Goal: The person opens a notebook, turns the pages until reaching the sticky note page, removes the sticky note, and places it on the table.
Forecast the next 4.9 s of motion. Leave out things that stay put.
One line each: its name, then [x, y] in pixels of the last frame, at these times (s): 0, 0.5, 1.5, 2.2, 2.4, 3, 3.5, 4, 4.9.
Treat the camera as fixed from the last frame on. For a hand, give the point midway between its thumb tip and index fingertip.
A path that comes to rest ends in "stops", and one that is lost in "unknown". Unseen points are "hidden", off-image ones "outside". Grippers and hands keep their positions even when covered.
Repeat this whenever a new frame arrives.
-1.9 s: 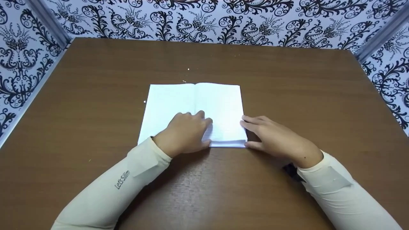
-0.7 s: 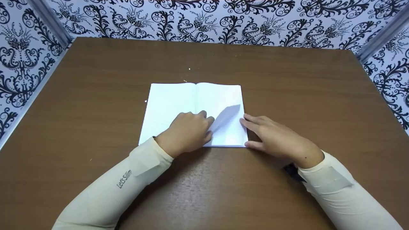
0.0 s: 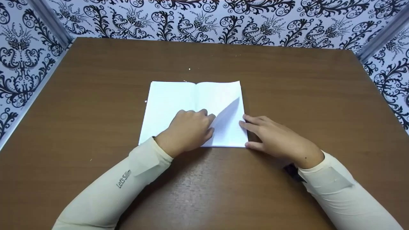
left hand: [211, 126] [217, 121] [204, 102] [192, 101] [188, 100] [173, 106] [168, 109] [161, 113] [150, 121]

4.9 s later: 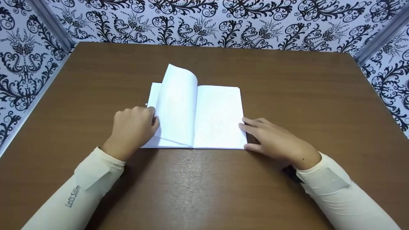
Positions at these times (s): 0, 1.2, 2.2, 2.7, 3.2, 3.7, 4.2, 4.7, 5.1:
left hand: [151, 123] [145, 130] [145, 133] [145, 134] [144, 136] [149, 128] [166, 124] [181, 122] [189, 121]

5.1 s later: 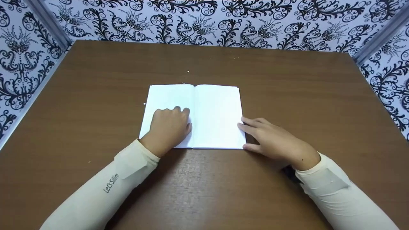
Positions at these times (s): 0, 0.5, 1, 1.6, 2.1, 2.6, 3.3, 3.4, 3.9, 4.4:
left hand: [188, 121] [194, 123] [200, 129] [204, 140] [204, 138] [203, 138] [200, 138] [200, 138] [199, 138] [206, 130]

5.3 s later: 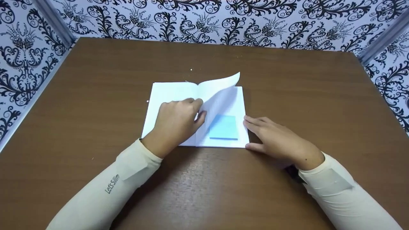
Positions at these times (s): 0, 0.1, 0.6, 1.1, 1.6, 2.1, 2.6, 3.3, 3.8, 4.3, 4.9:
left hand: [200, 114] [198, 112] [183, 107] [168, 111] [159, 114] [150, 121] [146, 129] [144, 135] [152, 129] [183, 120] [201, 126]

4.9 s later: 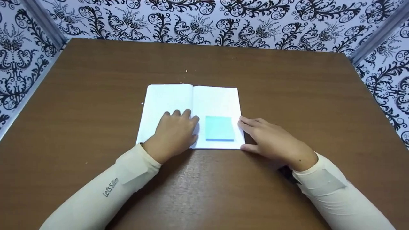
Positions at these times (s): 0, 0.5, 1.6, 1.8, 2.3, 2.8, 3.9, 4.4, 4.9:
blue sticky note: [219, 128] [219, 128] [212, 128] [213, 126] [211, 121] [217, 119] [230, 106] [238, 102] [249, 96]
right hand: [241, 136] [220, 130] [213, 138] [212, 134] [214, 127] [221, 118] [237, 99] [243, 94] [254, 93]

